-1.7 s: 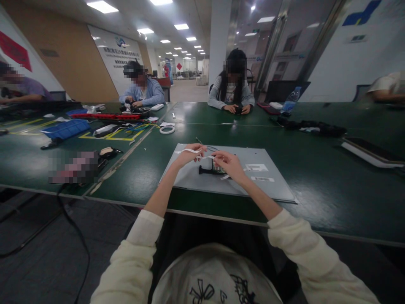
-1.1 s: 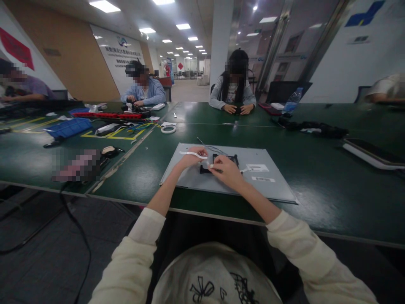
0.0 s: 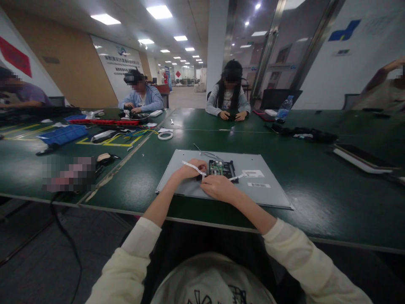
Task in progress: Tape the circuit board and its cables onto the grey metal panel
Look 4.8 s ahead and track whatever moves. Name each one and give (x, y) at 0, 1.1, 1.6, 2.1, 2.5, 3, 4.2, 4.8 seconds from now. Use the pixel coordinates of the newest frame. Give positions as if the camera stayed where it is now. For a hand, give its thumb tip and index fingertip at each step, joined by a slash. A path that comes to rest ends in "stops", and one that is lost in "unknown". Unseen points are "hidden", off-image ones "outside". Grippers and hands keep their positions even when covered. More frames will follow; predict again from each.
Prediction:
white tape strip: (193, 166) (195, 166) (195, 166) (197, 166) (197, 167) (212, 181) (213, 179) (216, 185)
left hand: (204, 171)/(206, 172) (203, 170)/(205, 170) (202, 169)/(205, 168) (202, 167)/(204, 168) (207, 168)/(208, 168) (227, 182)/(228, 183) (229, 181)/(229, 180) (231, 185)/(225, 186)
right hand: (204, 188)/(204, 189) (197, 208)/(198, 192) (198, 208)/(197, 193) (215, 205)/(208, 192) (241, 167)/(239, 172) (241, 174)/(240, 174) (242, 165)/(241, 165) (240, 170)/(238, 171)

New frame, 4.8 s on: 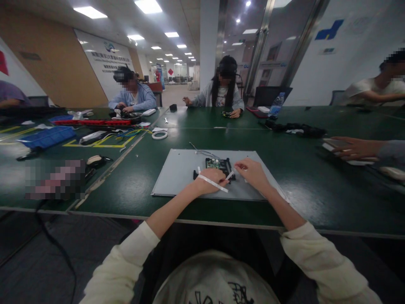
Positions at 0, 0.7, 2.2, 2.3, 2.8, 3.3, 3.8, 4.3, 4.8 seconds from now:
white tape strip: (213, 183) (214, 187) (209, 177) (210, 174) (222, 160) (222, 156) (216, 151) (214, 157) (214, 157)
left hand: (228, 182)/(222, 183) (225, 186)/(229, 183) (218, 169)/(214, 171) (216, 168)/(213, 168) (205, 159)/(204, 161) (213, 155)/(213, 159) (210, 152)/(208, 155) (208, 155)/(206, 157) (207, 156)/(205, 158)
right hand: (237, 167)/(235, 168) (237, 169)/(236, 170) (224, 177)/(223, 179) (225, 173)/(225, 176) (239, 161)/(237, 164) (231, 155)/(231, 157) (221, 152)/(223, 148) (222, 156)/(223, 153) (222, 156)/(224, 153)

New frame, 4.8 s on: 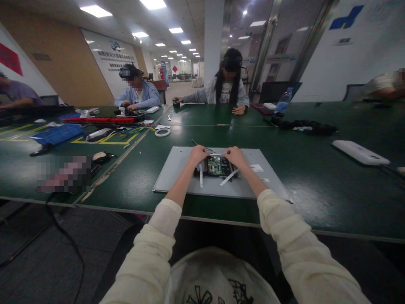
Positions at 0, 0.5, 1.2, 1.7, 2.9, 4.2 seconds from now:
left hand: (209, 154)/(207, 155) (208, 155)/(205, 155) (208, 152)/(212, 151) (213, 153)/(215, 156) (196, 151)/(198, 154) (198, 151)/(200, 153)
right hand: (224, 154)/(226, 151) (225, 152)/(228, 150) (220, 153)/(220, 151) (220, 154)/(221, 151) (234, 154)/(229, 155) (232, 152)/(228, 154)

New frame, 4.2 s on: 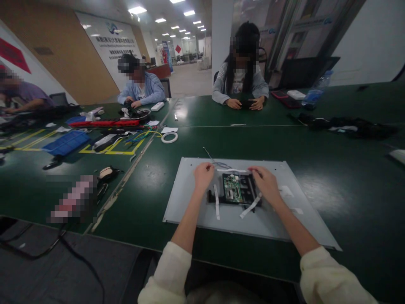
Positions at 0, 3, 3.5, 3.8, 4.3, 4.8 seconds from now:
right hand: (254, 172)/(247, 171) (259, 170)/(251, 171) (258, 175)/(251, 171) (256, 175)/(250, 170) (255, 174)/(248, 171) (243, 170)/(236, 171)

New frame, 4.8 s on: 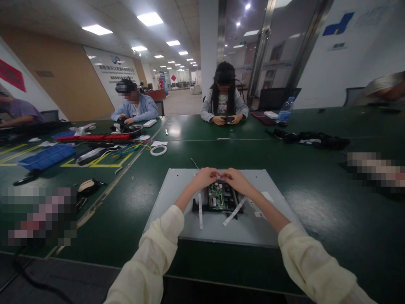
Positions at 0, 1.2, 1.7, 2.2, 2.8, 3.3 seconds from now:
grey metal panel: (221, 203) (221, 203) (221, 203) (221, 203) (234, 202) (290, 194)
circuit board in black bracket with cables: (221, 198) (221, 198) (221, 198) (221, 198) (226, 192) (278, 181)
white tape strip: (220, 177) (216, 200) (216, 200) (216, 200) (216, 200) hidden
left hand: (215, 178)/(221, 178) (157, 143)/(159, 143) outside outside (169, 217)/(172, 208) (173, 217)/(176, 207)

